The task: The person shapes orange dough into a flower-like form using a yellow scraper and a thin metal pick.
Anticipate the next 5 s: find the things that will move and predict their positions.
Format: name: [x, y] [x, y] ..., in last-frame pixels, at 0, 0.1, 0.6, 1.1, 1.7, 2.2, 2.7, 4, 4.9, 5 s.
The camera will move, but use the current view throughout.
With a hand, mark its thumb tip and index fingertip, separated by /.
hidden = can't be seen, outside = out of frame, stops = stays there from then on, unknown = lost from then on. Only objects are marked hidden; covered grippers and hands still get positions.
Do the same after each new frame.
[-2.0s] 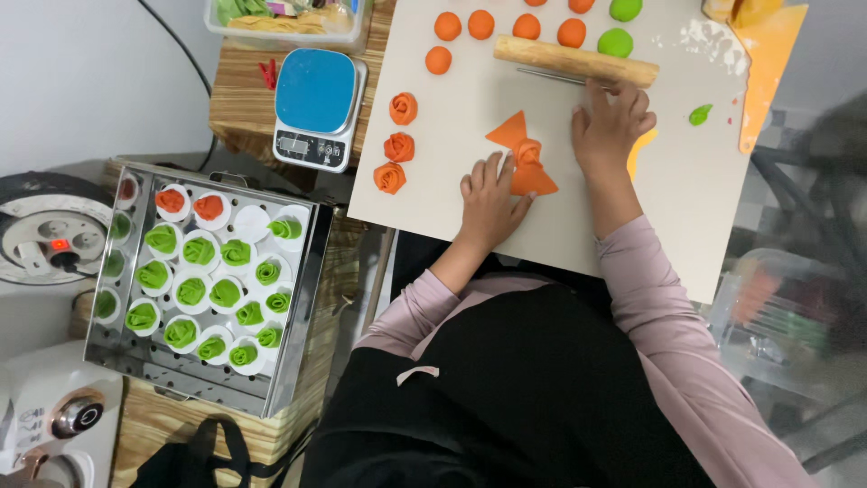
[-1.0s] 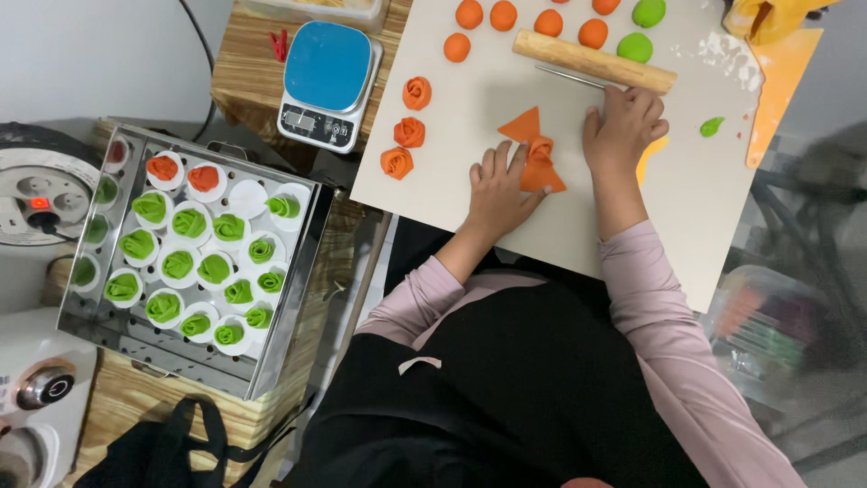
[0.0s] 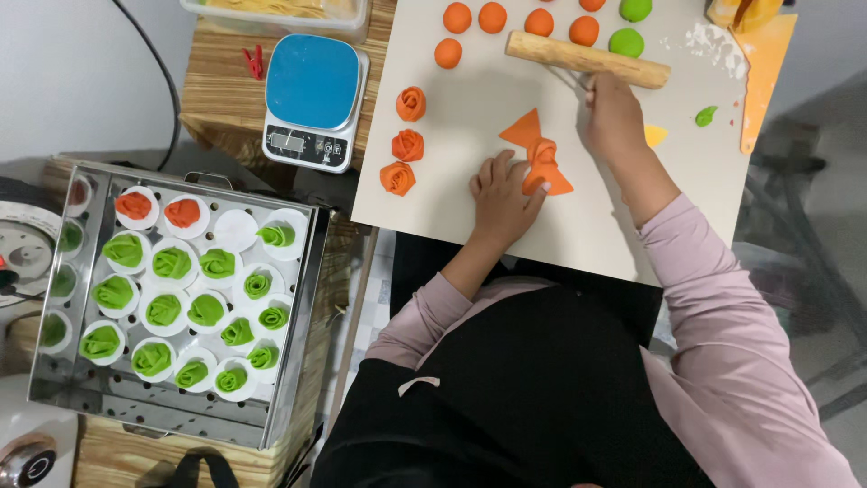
thin metal pick: [580, 84] [593, 67] [579, 100] [566, 104] [557, 108] [553, 115] [548, 129] [552, 155] [630, 162] [610, 178]
right hand: [598, 109]/[588, 93] [594, 91]/[596, 84] [563, 114]/[572, 104] [551, 118]/[558, 110] [546, 122]/[548, 116] [536, 130]/[539, 123] [531, 141]/[536, 134] [537, 159]/[540, 154] [601, 175]/[610, 172] [606, 179]/[610, 177]

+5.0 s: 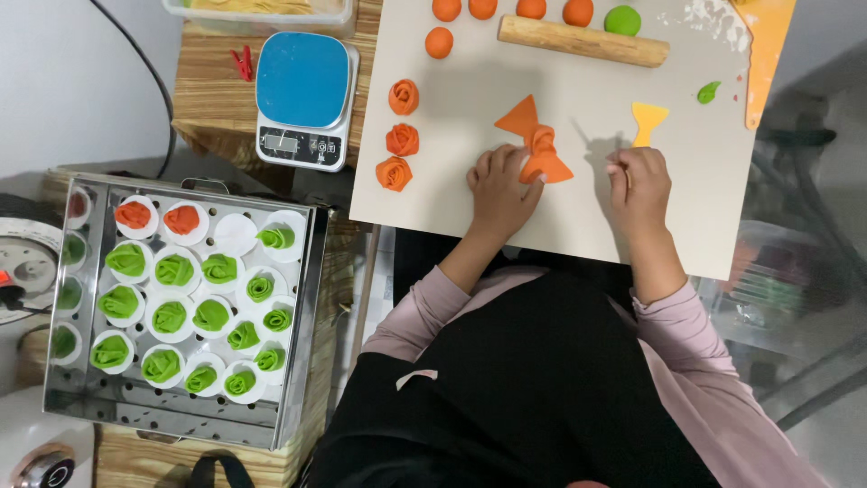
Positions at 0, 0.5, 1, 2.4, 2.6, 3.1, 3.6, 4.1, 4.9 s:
thin metal pick: [612, 161] [552, 154] [549, 163] [556, 214] [593, 217] [613, 170] [615, 166] [612, 158] [612, 158]
left hand: [542, 182]/[527, 155] [534, 187]/[523, 142] [543, 198]/[524, 152] [541, 239]/[540, 224] [542, 211]/[544, 200] [560, 188]/[556, 181] [563, 178]/[556, 185] [570, 184]/[551, 166] [533, 164]/[534, 157]
right hand: [609, 162]/[612, 160] [566, 155]/[577, 133] [557, 184]/[582, 140] [592, 232]/[593, 205] [622, 206]/[619, 195] [596, 166]/[587, 164] [579, 188]/[575, 176] [576, 169]/[575, 166] [586, 141]/[582, 141]

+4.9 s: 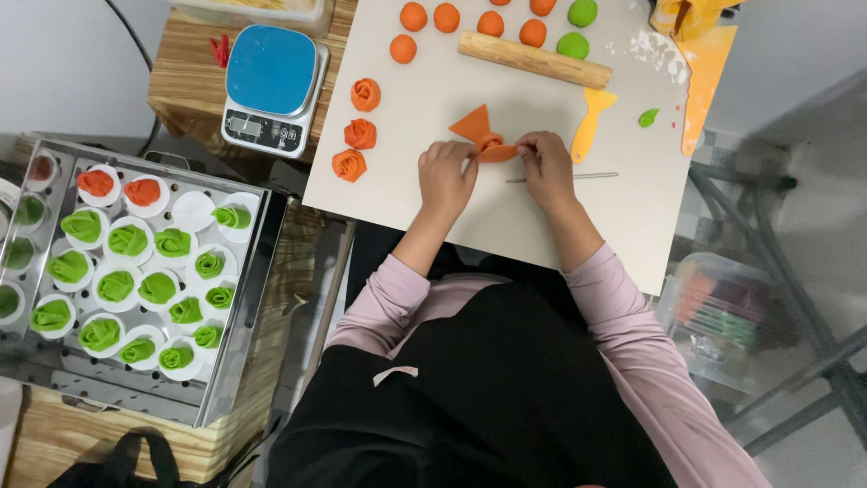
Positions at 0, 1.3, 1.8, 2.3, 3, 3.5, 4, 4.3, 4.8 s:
right hand: [522, 143]/[520, 143] [506, 129]/[501, 128] [503, 128]/[504, 130] [505, 130]/[502, 136] [511, 132]/[500, 136] stops

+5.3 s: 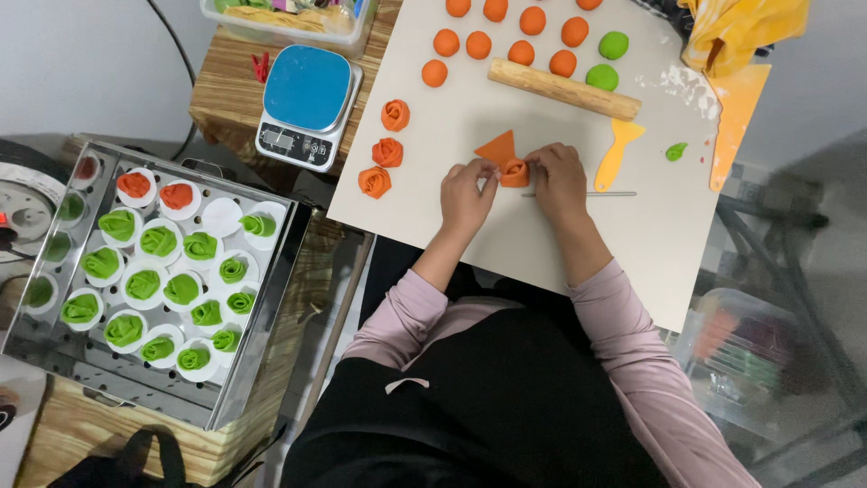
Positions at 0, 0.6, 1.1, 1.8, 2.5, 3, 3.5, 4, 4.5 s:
thin metal pick: [580, 194] [580, 194] [580, 194] [580, 194] [557, 194] [629, 120] [579, 111] [570, 116] [571, 116]
right hand: [542, 164]/[527, 163] [541, 165]/[527, 165] [544, 162]/[526, 164] [546, 163]/[527, 159] [591, 206]/[593, 196] [612, 133]/[606, 134] [565, 121]/[559, 121] [555, 121]/[551, 123] [553, 124]/[548, 126]

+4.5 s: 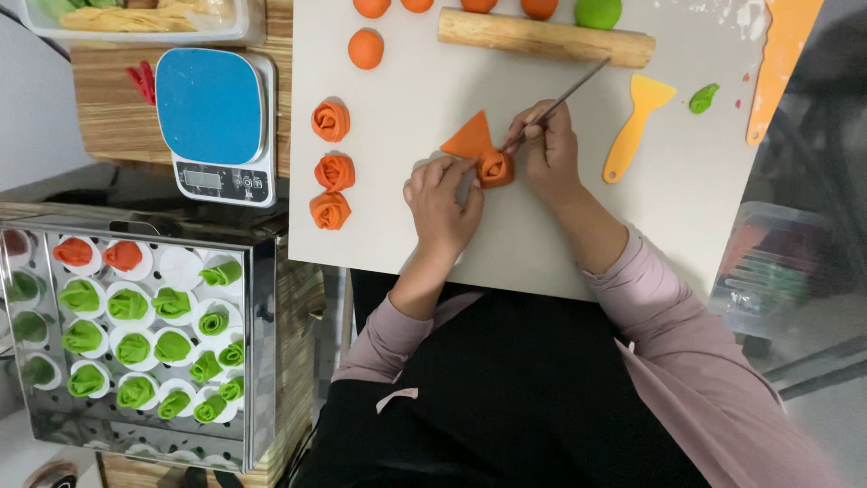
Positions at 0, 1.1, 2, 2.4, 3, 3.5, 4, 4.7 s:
thin metal pick: [555, 104] [533, 126] [529, 141] [509, 186] [473, 179] [475, 215] [482, 214] [487, 223]
orange dough flower with petal flaps: [494, 167] [495, 169] [494, 178] [485, 189] [469, 201] [468, 193] stops
left hand: [475, 185]/[473, 165] [480, 205]/[480, 160] [462, 200]/[467, 174] [454, 198]/[455, 165] [439, 215]/[444, 187] [444, 201]/[446, 174] stops
right hand: [532, 128]/[526, 124] [515, 134]/[510, 138] [515, 150]/[509, 149] [480, 191]/[492, 190] [465, 199]/[463, 185] [456, 223]/[461, 218] [457, 217]/[463, 214] [466, 226]/[469, 224]

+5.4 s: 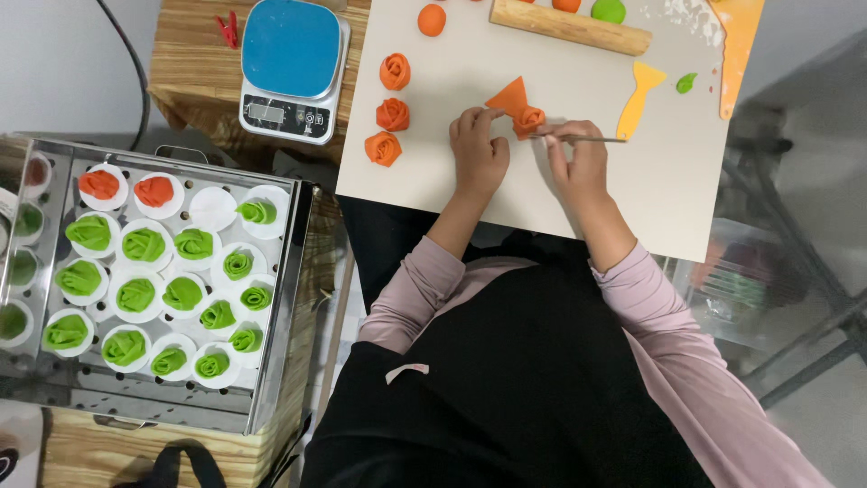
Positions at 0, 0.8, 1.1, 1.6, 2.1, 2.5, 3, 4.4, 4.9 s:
thin metal pick: [578, 137] [523, 99] [520, 102] [512, 93] [506, 86] [496, 84] [503, 67] [498, 73] [498, 73]
left hand: [493, 140]/[501, 114] [511, 145]/[497, 99] [514, 158]/[498, 112] [511, 139]/[485, 95] [503, 134]/[482, 88] [494, 121]/[469, 76] [489, 116]/[476, 80] [501, 111]/[500, 106] [506, 118]/[507, 109]
right hand: [541, 136]/[549, 135] [551, 88]/[535, 79] [556, 107]/[534, 74] [549, 81]/[519, 54] [532, 76]/[510, 41] [518, 62]/[498, 32] [528, 51]/[527, 56] [539, 73]/[535, 79] [535, 76]/[535, 81]

